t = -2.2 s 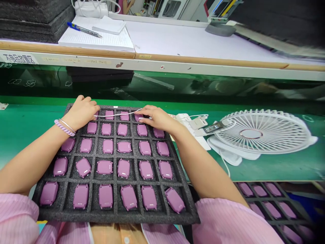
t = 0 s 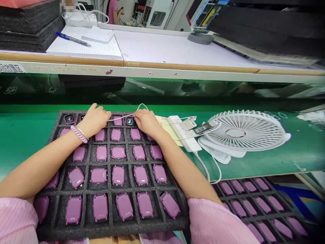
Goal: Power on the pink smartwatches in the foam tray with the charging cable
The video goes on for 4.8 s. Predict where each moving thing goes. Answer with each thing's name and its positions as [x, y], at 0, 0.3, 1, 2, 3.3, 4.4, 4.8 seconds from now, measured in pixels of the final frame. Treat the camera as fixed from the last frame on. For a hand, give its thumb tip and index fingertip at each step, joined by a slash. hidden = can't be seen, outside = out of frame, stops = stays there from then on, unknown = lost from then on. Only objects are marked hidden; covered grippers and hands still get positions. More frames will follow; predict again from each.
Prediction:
white charging cable: [132, 114] [128, 106] [129, 108] [120, 92] [119, 122] [119, 120] [118, 119]
left hand: [105, 120]/[106, 118] [101, 108]/[102, 113] [101, 111]/[103, 115] [73, 84]/[76, 82] [63, 134]/[65, 136] [69, 127]/[69, 127] [69, 127]/[69, 128]
right hand: [135, 117]/[132, 120] [134, 117]/[129, 118] [124, 119]/[122, 121] [123, 118]/[119, 118] [149, 127]/[146, 129] [157, 131]/[152, 132] [157, 126]/[153, 128]

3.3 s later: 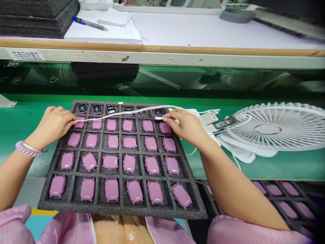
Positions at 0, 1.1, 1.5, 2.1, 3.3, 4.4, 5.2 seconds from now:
white charging cable: [132, 112] [132, 110] [131, 109] [126, 112] [135, 99] [142, 99] [145, 96]
white charging cable: [170, 121] [170, 118] [170, 117] hidden [132, 126] [176, 140] [140, 116]
left hand: [78, 122]/[79, 124] [84, 114]/[82, 116] [84, 114]/[82, 117] [84, 116]/[81, 120] [100, 113]/[96, 122] [114, 125]/[116, 123] [112, 117]/[110, 124]
right hand: [163, 119]/[160, 121] [172, 124]/[165, 124] [173, 118]/[168, 120] [155, 123]/[151, 125] [138, 124]/[134, 127] [135, 122]/[133, 125] [147, 114]/[143, 119]

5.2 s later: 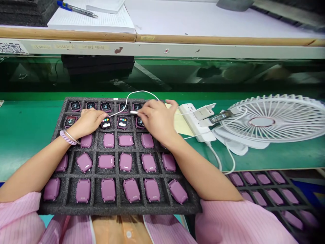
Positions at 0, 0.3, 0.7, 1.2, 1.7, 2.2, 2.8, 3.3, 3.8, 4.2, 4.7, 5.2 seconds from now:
white charging cable: [140, 91] [141, 91] [143, 91] [130, 124] [126, 121] [125, 118] [130, 119] [130, 112] [140, 103] [138, 104] stops
white charging cable: [135, 113] [178, 135] [174, 144] hidden hidden hidden [149, 142] hidden hidden hidden hidden hidden
pink smartwatch: [67, 140] [67, 140] [67, 140] [67, 140] [69, 133] [66, 137] [66, 139] hidden hidden hidden hidden hidden
pink smartwatch: [86, 141] [86, 141] [86, 141] [86, 141] [86, 141] [86, 141] [86, 141] [86, 141] [86, 131] [87, 141] [87, 141] hidden
left hand: [106, 115]/[105, 122] [107, 115]/[104, 122] [102, 106]/[103, 105] [68, 140]/[68, 141] [69, 136]/[69, 130] [72, 132]/[68, 133] [71, 131]/[70, 136] [87, 144]/[85, 145] [88, 131]/[90, 129] [90, 135]/[92, 138] [91, 134]/[90, 139] [101, 132]/[100, 133]
right hand: [142, 111]/[138, 116] [184, 134]/[178, 137] [180, 143]/[173, 145] [173, 135]/[167, 137] [173, 134]/[167, 136] [178, 131]/[172, 133] [159, 141]/[155, 144] [155, 139]/[150, 139] [153, 134]/[150, 139] [152, 131]/[149, 137] [133, 131]/[133, 138] [135, 135]/[132, 139]

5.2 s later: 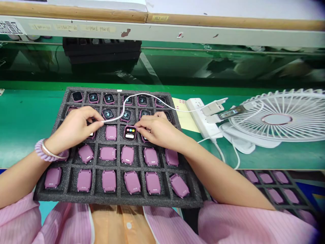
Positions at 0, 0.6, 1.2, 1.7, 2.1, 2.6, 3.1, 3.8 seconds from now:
black foam tray: [119, 142] [119, 142] [119, 142] [119, 142] [119, 142] [119, 142] [118, 140] [135, 130]
white charging cable: [142, 94] [143, 89] [144, 92] [146, 91] [138, 107] [138, 130] [131, 126] [131, 126]
white charging cable: hidden hidden [180, 140] [187, 162] [202, 145] [205, 141] [226, 139] [226, 139]
pink smartwatch: [111, 133] [109, 133] [107, 133] [106, 133] [125, 120] stops
pink smartwatch: [130, 133] [128, 133] [145, 122] stops
pink smartwatch: [172, 157] [172, 157] [172, 157] [172, 157] [178, 159] [173, 158] [193, 140] [193, 140]
left hand: [103, 124]/[102, 125] [113, 123]/[113, 120] [113, 122]/[107, 132] [114, 126]/[107, 130] [79, 122]/[75, 124] [68, 155]/[69, 157] [48, 136]/[59, 123] unknown
right hand: [138, 127]/[135, 132] [135, 128]/[132, 130] [138, 122]/[137, 129] [188, 162]/[184, 166] [190, 159]/[183, 160] [181, 153]/[173, 152] [180, 150]/[178, 138] [205, 133]/[198, 125]

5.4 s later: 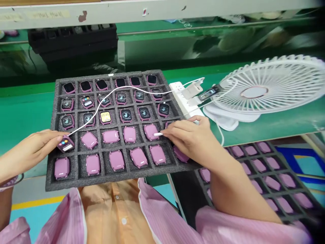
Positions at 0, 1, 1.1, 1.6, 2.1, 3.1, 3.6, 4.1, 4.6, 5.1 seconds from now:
white charging cable: [119, 88] [119, 88] [119, 89] [116, 87] [124, 84] [123, 82] [121, 84] [117, 130] [116, 125] [114, 120]
white charging cable: [159, 134] [172, 133] [153, 138] hidden hidden [124, 138] [121, 134] [118, 131] [117, 131] [104, 142]
pink smartwatch: [129, 134] [129, 134] [129, 134] [129, 134] [129, 134] [135, 138] [132, 136] [132, 136] [132, 136] [126, 143]
pink smartwatch: [62, 167] [62, 167] [62, 167] [62, 167] [62, 167] [62, 167] [62, 167] [62, 167] [62, 167] [56, 164]
left hand: [65, 139]/[70, 139] [67, 138]/[69, 139] [67, 138]/[70, 139] [75, 136]/[74, 139] [89, 141]/[86, 136] [87, 134]/[89, 140] [88, 133]/[87, 135] [49, 176]/[56, 175] [59, 175]/[65, 171] [53, 169]/[58, 156]
right hand: [167, 131]/[161, 136] [184, 130]/[171, 132] [169, 133]/[158, 137] [162, 129]/[157, 132] [159, 125]/[158, 130] [142, 128]/[139, 133] [135, 126]/[136, 132] [137, 122]/[140, 129] [135, 126]/[133, 130] [131, 135]/[133, 140]

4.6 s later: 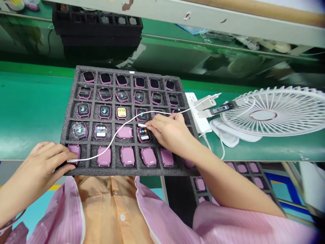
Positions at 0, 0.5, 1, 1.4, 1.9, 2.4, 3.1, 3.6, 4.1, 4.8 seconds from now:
white charging cable: [129, 121] [129, 116] [131, 113] [128, 114] [132, 112] [130, 113] [133, 112] [143, 102] [142, 96] [151, 92]
white charging cable: [143, 125] [150, 133] [138, 140] [146, 138] [141, 133] [137, 129] hidden hidden [186, 145] [202, 159]
pink smartwatch: [144, 134] [142, 139] [137, 141] [141, 138] [145, 134] stops
left hand: [71, 160]/[76, 156] [67, 153]/[72, 141] [71, 144]/[74, 141] [71, 151]/[77, 148] [78, 150]/[80, 151] [78, 150]/[80, 151] [74, 138]/[74, 141] [108, 158]/[108, 156] [105, 147]/[107, 147] [108, 152]/[105, 154]
right hand: [150, 125]/[146, 129] [152, 132]/[150, 138] [142, 143]/[150, 157] [151, 139]/[150, 146] [152, 125]/[148, 131] [146, 120]/[143, 128] [133, 126]/[129, 130] [133, 126]/[134, 132] [132, 122]/[131, 131] [212, 156]/[200, 157]

